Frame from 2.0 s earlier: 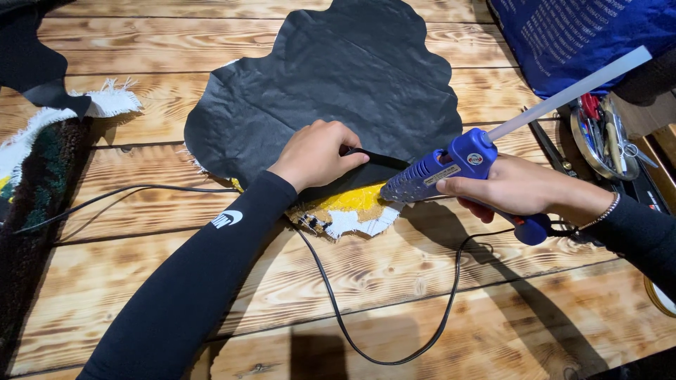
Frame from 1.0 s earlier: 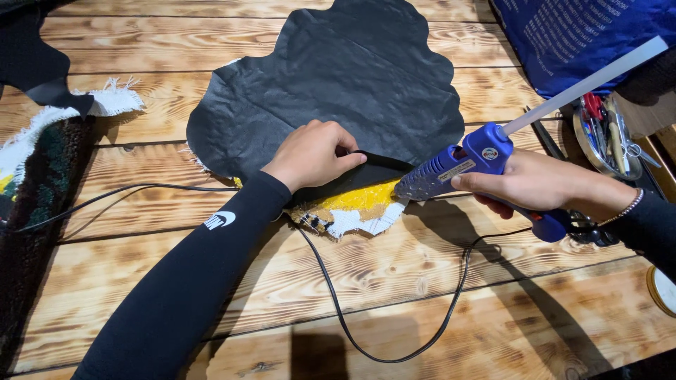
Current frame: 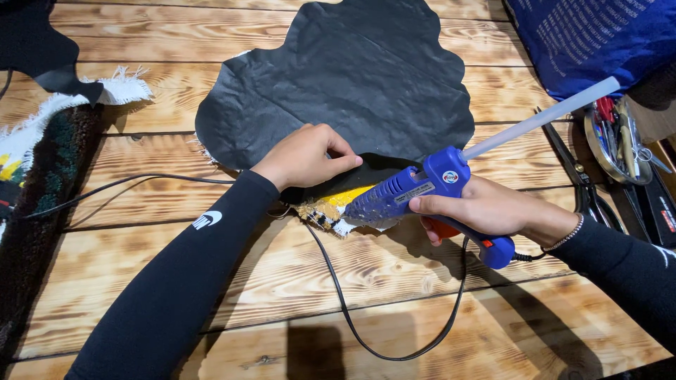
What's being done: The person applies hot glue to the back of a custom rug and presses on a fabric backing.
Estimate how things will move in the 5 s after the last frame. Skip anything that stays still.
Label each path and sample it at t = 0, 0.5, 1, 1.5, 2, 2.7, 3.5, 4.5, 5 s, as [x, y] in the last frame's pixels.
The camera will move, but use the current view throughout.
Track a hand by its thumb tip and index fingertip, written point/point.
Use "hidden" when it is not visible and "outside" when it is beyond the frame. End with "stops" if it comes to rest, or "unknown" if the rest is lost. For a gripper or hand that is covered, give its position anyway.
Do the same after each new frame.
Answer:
blue hot glue gun: [431, 188] [424, 183] [430, 189] [431, 188] [461, 182] [456, 185] [506, 203] [503, 223] [579, 245]
left hand: [359, 163]/[354, 162] [359, 164]/[353, 164] [359, 163]/[353, 163] [359, 164]/[354, 163] [357, 166]/[353, 165] [358, 161]/[347, 177] [360, 166]/[331, 181] [357, 160]/[356, 173] [363, 205]/[361, 201]
right hand: [412, 206]/[421, 227] [405, 203]/[429, 225] [413, 210]/[435, 235] [412, 209]/[437, 236] [443, 197]/[429, 211] [429, 196]/[436, 216] [529, 205]/[479, 224] [530, 299]/[484, 243] [613, 269]/[574, 252]

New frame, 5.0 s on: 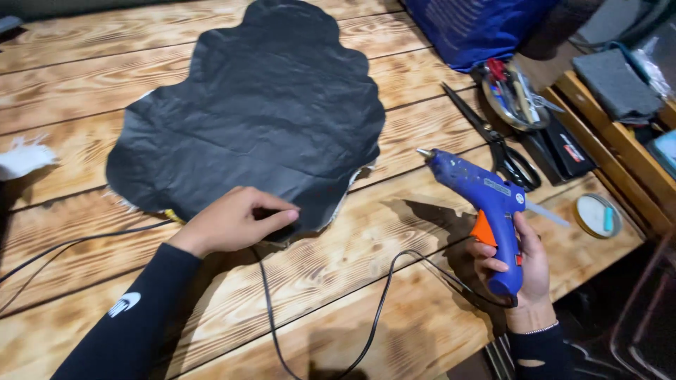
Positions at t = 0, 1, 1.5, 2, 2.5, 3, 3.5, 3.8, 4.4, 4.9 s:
blue hot glue gun: [490, 201] [627, 247] [563, 222] [541, 232] stops
black fabric backing: [259, 121] [260, 136] [263, 134] [253, 130] [262, 126] stops
left hand: [293, 216]/[294, 213] [303, 205]/[315, 173] [310, 205]/[320, 171] [286, 187]/[291, 157] [273, 172]/[272, 143] [284, 233]/[284, 196] [260, 225]/[269, 202] [243, 195]/[243, 165] [245, 196]/[245, 166] [249, 191]/[232, 167]
right hand: [521, 214]/[488, 208] [603, 259]/[621, 250] [536, 241]/[565, 217] [344, 157]/[353, 126] [295, 192]/[291, 163] [291, 203]/[291, 167] [288, 207]/[292, 162] [271, 204]/[272, 163] [256, 254]/[239, 218] [310, 176]/[302, 146]

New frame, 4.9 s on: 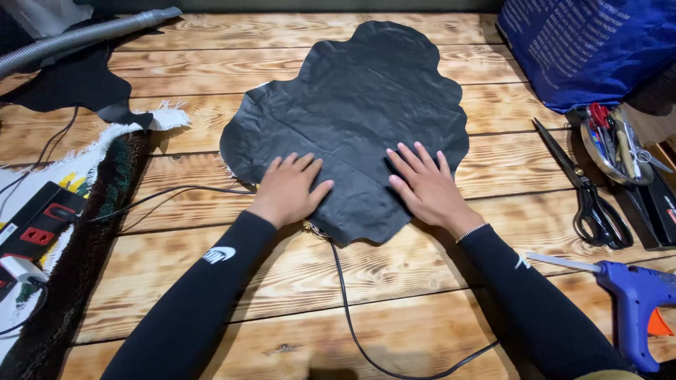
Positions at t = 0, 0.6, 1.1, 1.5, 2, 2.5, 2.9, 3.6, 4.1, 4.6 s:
black fabric backing: [354, 129] [355, 128] [357, 128] [352, 142] [412, 81] hidden hidden hidden hidden hidden
colorful tufted rug: hidden hidden hidden [352, 144] [412, 88] [456, 78] [378, 148] [387, 132] [387, 135] [400, 133]
left hand: [329, 183]/[317, 159] [384, 221]/[375, 174] [376, 229]/[373, 184] [267, 150]/[237, 131] [303, 142]/[287, 132] [303, 196]/[289, 202] [285, 160]/[278, 161] [419, 195]/[412, 157] [414, 224]/[406, 163] [428, 198]/[421, 160]
right hand: [389, 181]/[387, 151] [381, 206]/[395, 156] [382, 202]/[396, 151] [441, 142]/[455, 144] [481, 5]/outside [395, 88]/[389, 74] [328, 209]/[340, 182] [426, 180]/[441, 152] [423, 187]/[437, 158] [447, 153]/[460, 121]

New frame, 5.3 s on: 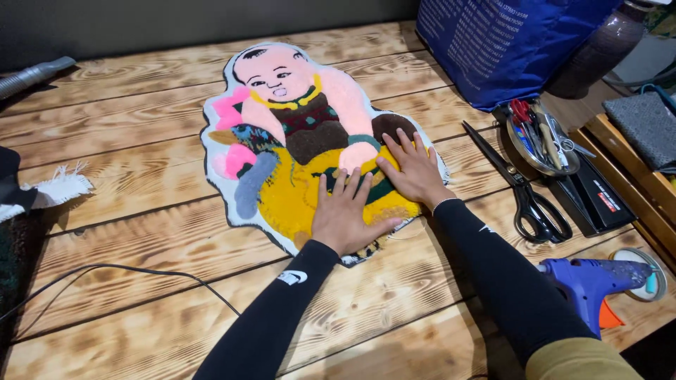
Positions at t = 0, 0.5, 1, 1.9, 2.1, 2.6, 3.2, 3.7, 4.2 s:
colorful tufted rug: [320, 146] [316, 148] [306, 154] [300, 130] [300, 131] [305, 132] [303, 151] [304, 143] [302, 148]
left hand: [399, 222]/[366, 172] [351, 234]/[345, 185] [359, 219]/[353, 186] [291, 168]/[265, 140] [289, 166]/[263, 139] [311, 174]/[295, 149] [286, 184]/[276, 154] [303, 160]/[286, 144] [297, 179]/[283, 153]
right hand: [379, 163]/[384, 136] [364, 192]/[385, 163] [356, 180]/[368, 148] [302, 195]/[305, 157] [304, 203]/[306, 162] [320, 184]/[317, 153] [335, 210]/[325, 172] [313, 199]/[316, 157] [314, 195]/[318, 158]

